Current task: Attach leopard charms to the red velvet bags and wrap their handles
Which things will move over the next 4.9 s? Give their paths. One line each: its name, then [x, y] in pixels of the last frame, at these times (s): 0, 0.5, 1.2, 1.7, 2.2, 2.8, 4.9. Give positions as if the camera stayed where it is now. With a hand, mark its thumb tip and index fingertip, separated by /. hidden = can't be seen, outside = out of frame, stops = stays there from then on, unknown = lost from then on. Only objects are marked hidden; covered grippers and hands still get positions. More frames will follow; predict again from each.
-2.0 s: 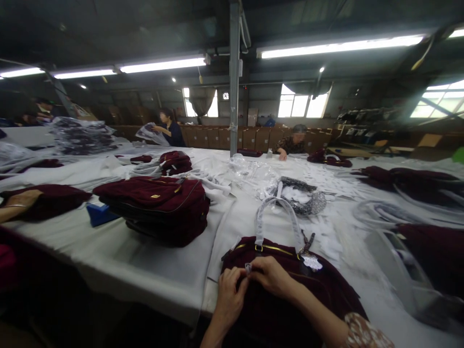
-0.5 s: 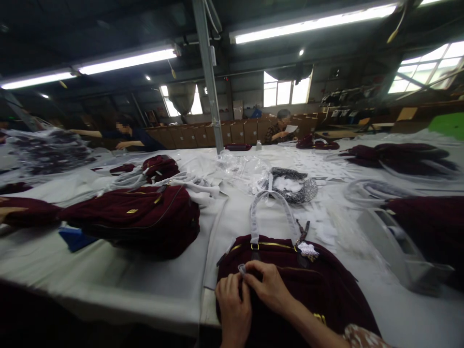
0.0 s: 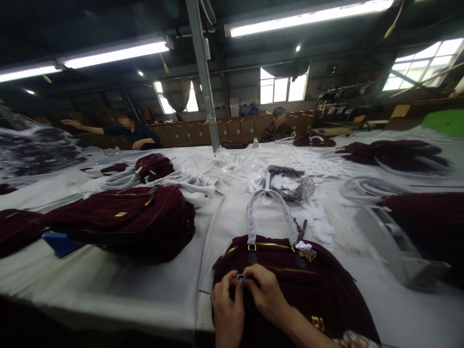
leopard charm with braided strap: [306, 250] [306, 250] [306, 250] [304, 243] [307, 249] [302, 260] [313, 264]
white zipper pull wrap: [240, 278] [240, 272] [239, 268] stops
left hand: [239, 282]/[235, 272] [240, 284]/[237, 281] [242, 292]/[248, 286] unknown
right hand: [247, 280]/[244, 283] [246, 277]/[244, 277] [244, 273]/[241, 276] [299, 231]/[307, 243] [315, 249]/[307, 245] [308, 256]/[307, 257] [402, 331]/[383, 330]

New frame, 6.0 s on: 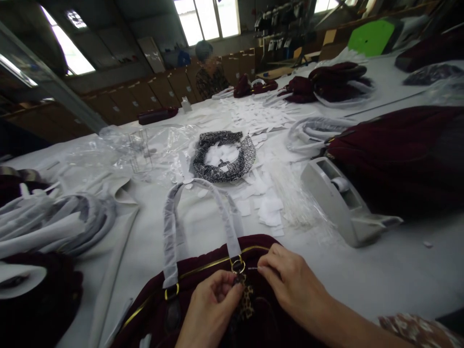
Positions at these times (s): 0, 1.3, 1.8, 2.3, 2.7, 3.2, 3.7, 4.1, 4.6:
leopard charm with braided strap: [245, 299] [240, 285] [237, 277] [228, 281] [227, 300] [235, 305] [236, 305] [237, 286] [238, 266]
thin clear plastic tie: [252, 269] [240, 272] [243, 266] [242, 265] [238, 276] [240, 279] [236, 277] [237, 276] [233, 271]
left hand: [244, 282]/[242, 286] [240, 267]/[240, 281] [245, 278]/[241, 265] [237, 278]/[241, 269] [235, 276]/[238, 277] [239, 281]/[241, 277] [237, 273]/[230, 287] [233, 278]/[238, 289] [235, 272]/[235, 284]
right hand: [264, 267]/[260, 275] [246, 276]/[245, 280] [252, 264]/[247, 273] [251, 267]/[243, 266] [253, 277]/[250, 283] [251, 277]/[250, 285] [247, 277]/[245, 288] [248, 278]/[246, 289] [250, 275]/[238, 277]

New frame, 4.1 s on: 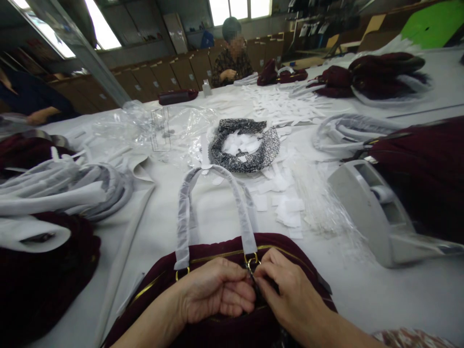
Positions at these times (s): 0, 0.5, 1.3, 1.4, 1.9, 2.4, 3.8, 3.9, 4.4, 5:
leopard charm with braided strap: [252, 283] [254, 263] [245, 278] [244, 278] [249, 280] [257, 288] [253, 296] [253, 295] [251, 290] [251, 286]
thin clear plastic tie: [252, 273] [249, 267] [245, 257] [243, 257] [253, 253] [258, 263] [258, 268] [258, 268] [254, 265] [249, 259]
left hand: [248, 275]/[252, 286] [251, 269]/[248, 280] [229, 263]/[236, 267] [234, 256]/[238, 265] [249, 265]/[248, 261] [244, 292]/[248, 275] [249, 273]/[250, 266] [249, 272]/[247, 262] [245, 269]/[248, 267] [241, 266]/[244, 275]
right hand: [263, 276]/[260, 288] [266, 274]/[253, 274] [262, 260]/[253, 257] [253, 267]/[248, 271] [260, 243]/[256, 241] [276, 262]/[268, 271] [273, 272]/[269, 281] [273, 272]/[269, 282] [265, 264]/[261, 275] [259, 261]/[252, 259]

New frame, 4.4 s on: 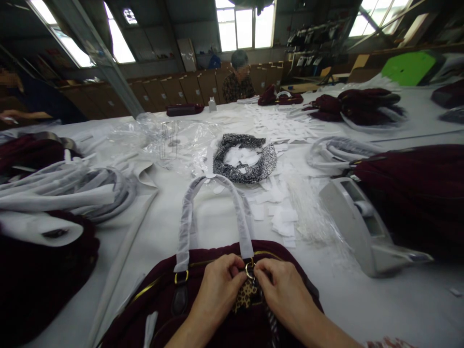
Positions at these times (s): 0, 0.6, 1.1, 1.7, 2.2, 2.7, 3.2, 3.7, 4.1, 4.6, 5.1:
thin clear plastic tie: [250, 270] [246, 263] [248, 264] [249, 265] [247, 262] [245, 268] [245, 269] [251, 267] [265, 272] [244, 271] [244, 265]
left hand: [242, 274]/[244, 272] [239, 270]/[241, 279] [244, 266]/[241, 262] [246, 274]/[245, 269] [241, 271]/[245, 268] [245, 279]/[248, 274] [245, 272]/[241, 276] [237, 266]/[236, 274] [220, 256]/[224, 263] [233, 258]/[232, 254] [235, 259]/[236, 268]
right hand: [261, 269]/[256, 280] [255, 265]/[249, 263] [256, 269]/[248, 270] [259, 261]/[253, 272] [258, 262]/[259, 272] [254, 268]/[256, 277] [254, 264]/[255, 276] [273, 267]/[268, 281] [288, 264]/[292, 277] [267, 275]/[256, 269] [250, 262]/[251, 263]

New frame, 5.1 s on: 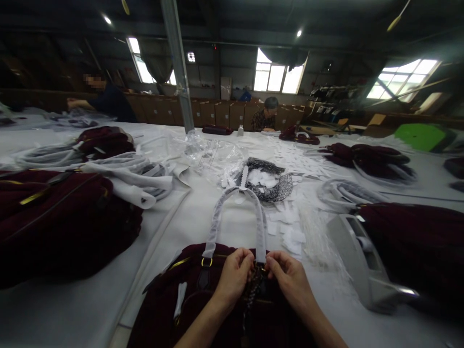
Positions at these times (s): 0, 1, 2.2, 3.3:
leopard charm with braided strap: [254, 280] [256, 284] [256, 284] [263, 289]
left hand: [254, 254]/[253, 262] [259, 262]/[259, 268] [259, 256]/[259, 264] [264, 283]/[252, 264]
right hand: [267, 257]/[265, 262] [263, 261]/[261, 264] [259, 257]/[257, 260] [275, 271]/[272, 288]

